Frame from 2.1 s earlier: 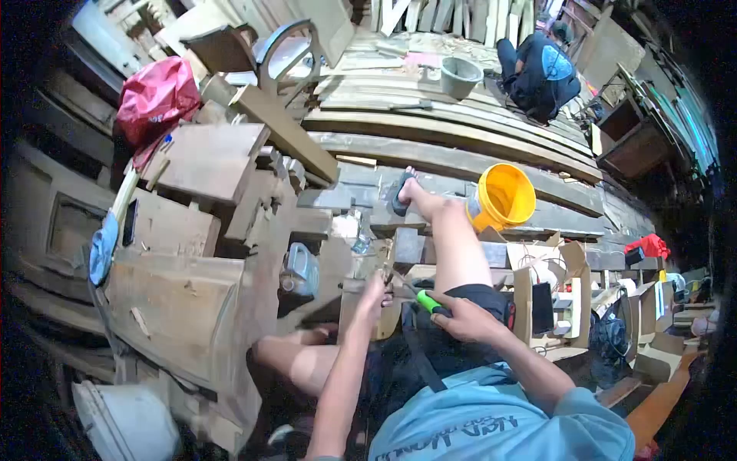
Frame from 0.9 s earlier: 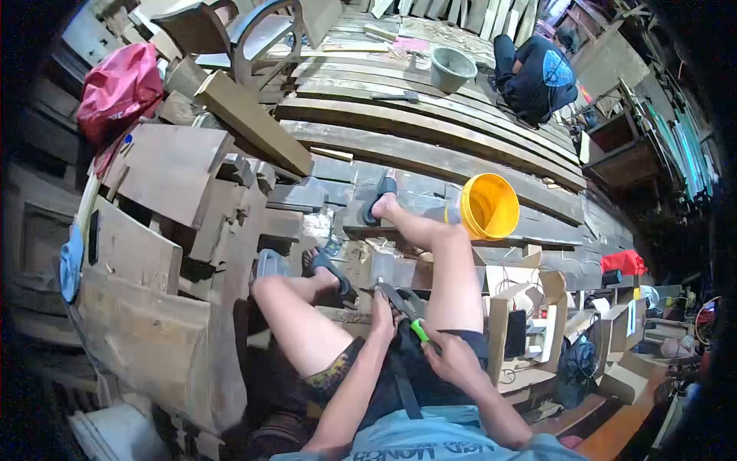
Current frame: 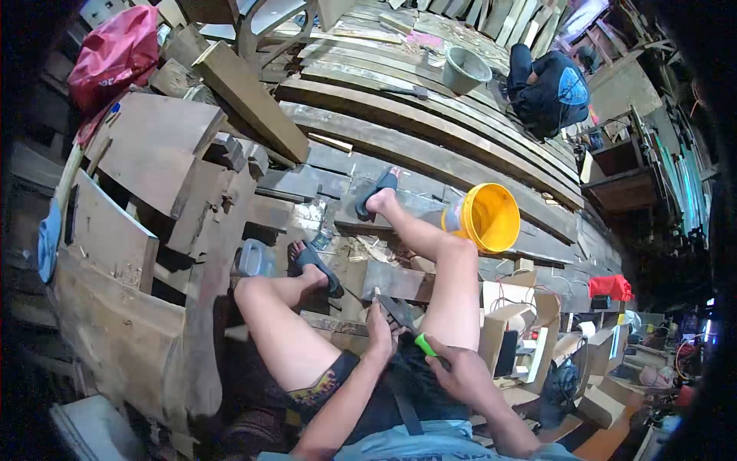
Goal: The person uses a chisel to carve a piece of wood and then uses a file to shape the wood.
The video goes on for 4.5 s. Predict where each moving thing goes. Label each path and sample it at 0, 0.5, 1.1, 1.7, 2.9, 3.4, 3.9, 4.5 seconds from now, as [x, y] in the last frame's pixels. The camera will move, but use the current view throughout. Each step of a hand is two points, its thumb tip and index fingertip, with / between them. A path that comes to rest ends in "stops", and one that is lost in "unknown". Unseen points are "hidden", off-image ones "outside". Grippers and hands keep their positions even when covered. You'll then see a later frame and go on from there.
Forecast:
green-handled chisel: [415, 332] [411, 334] [405, 330] [440, 320] [411, 328] [411, 325] [426, 325] [421, 332]
small wooden peg: [377, 294] [376, 294] [375, 293] [270, 256] [375, 283] [372, 291] hidden hidden
left hand: [374, 299]/[390, 300] [372, 296]/[392, 302] [373, 295]/[391, 303] [268, 252]/[267, 270] [367, 286]/[388, 295] [371, 288]/[388, 296] [367, 290]/[374, 290] [366, 287]/[381, 297]
right hand: [434, 361]/[431, 338] [431, 360]/[430, 339] [428, 356]/[428, 337] [455, 350]/[456, 323] [430, 362]/[428, 336] [432, 354]/[427, 332] [439, 348]/[434, 331] [430, 359]/[425, 339]

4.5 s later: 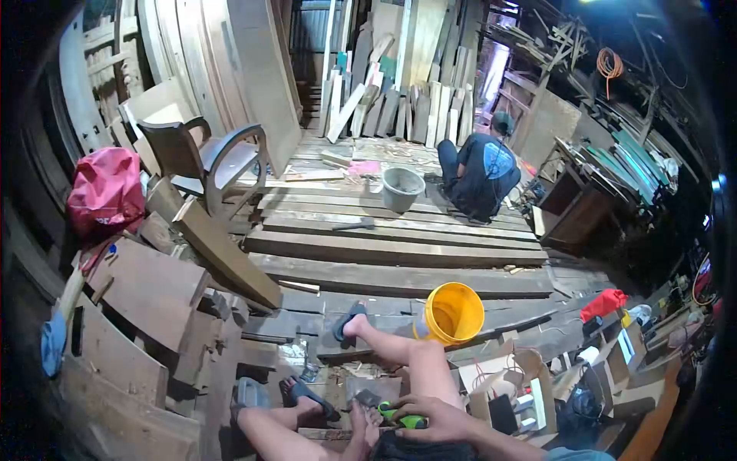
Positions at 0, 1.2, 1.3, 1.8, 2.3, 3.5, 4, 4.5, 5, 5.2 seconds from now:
green-handled chisel: [388, 414] [381, 397] [375, 394] [343, 375] [342, 365] [395, 405] [388, 427] [388, 433] [385, 439] [390, 426]
left hand: [351, 400]/[366, 405] [354, 396]/[367, 400] [353, 394]/[367, 397] [353, 398]/[365, 400] [358, 388]/[363, 395] [352, 383]/[357, 395] [350, 387]/[352, 396] [349, 387]/[353, 399] [338, 386]/[353, 394] [344, 383]/[348, 398]
right hand: [401, 432]/[393, 419] [368, 406]/[361, 401] [360, 403]/[356, 397] [330, 383]/[327, 372] [328, 374]/[331, 369] [403, 423]/[402, 412] [396, 445]/[393, 424] [398, 449]/[396, 430] [379, 453]/[364, 433] [387, 442]/[380, 416]

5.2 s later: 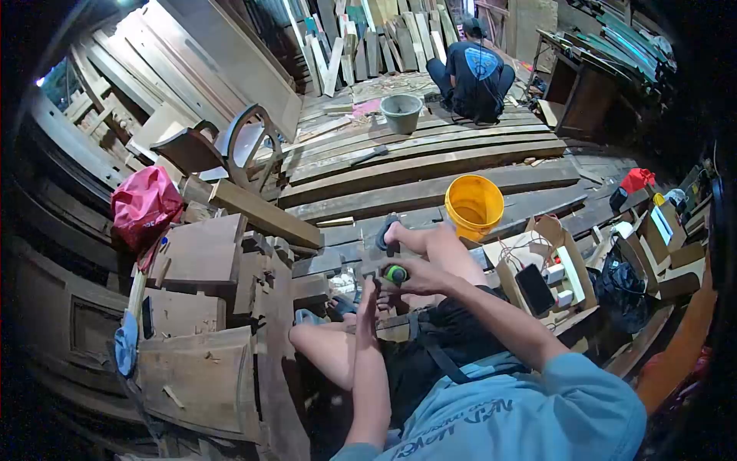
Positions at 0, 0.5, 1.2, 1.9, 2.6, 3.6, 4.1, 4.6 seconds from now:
green-handled chisel: [393, 275] [405, 234] [392, 236] [391, 239] [397, 236] stops
left hand: [374, 275]/[379, 287] [373, 285]/[371, 288] [381, 281]/[376, 278] [374, 279]/[371, 276] [375, 276]/[374, 269] stops
right hand: [391, 290]/[384, 269] [390, 240]/[394, 240] [374, 236]/[380, 239] [374, 236]/[384, 240] [377, 231]/[383, 237] [379, 239]/[384, 243] stops

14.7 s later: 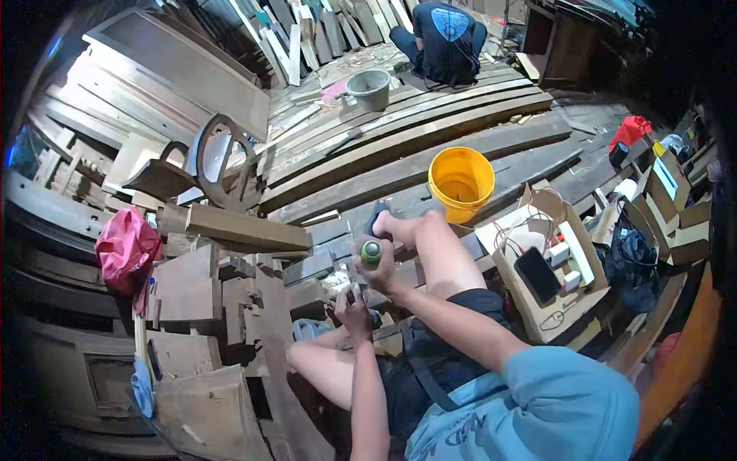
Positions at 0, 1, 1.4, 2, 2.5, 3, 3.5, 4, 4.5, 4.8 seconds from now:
green-handled chisel: [370, 255] [363, 266] [364, 263] [364, 265] [361, 269] [360, 263] [363, 261] [373, 254] [370, 259] [369, 262]
right hand: [352, 259]/[361, 257] [347, 268]/[355, 265] [346, 267]/[355, 264] [349, 266]/[354, 264] [345, 274]/[354, 270] [344, 267]/[355, 265] [347, 264]/[355, 264] [353, 259]/[362, 257] [351, 264]/[362, 261] [350, 266]/[360, 261]

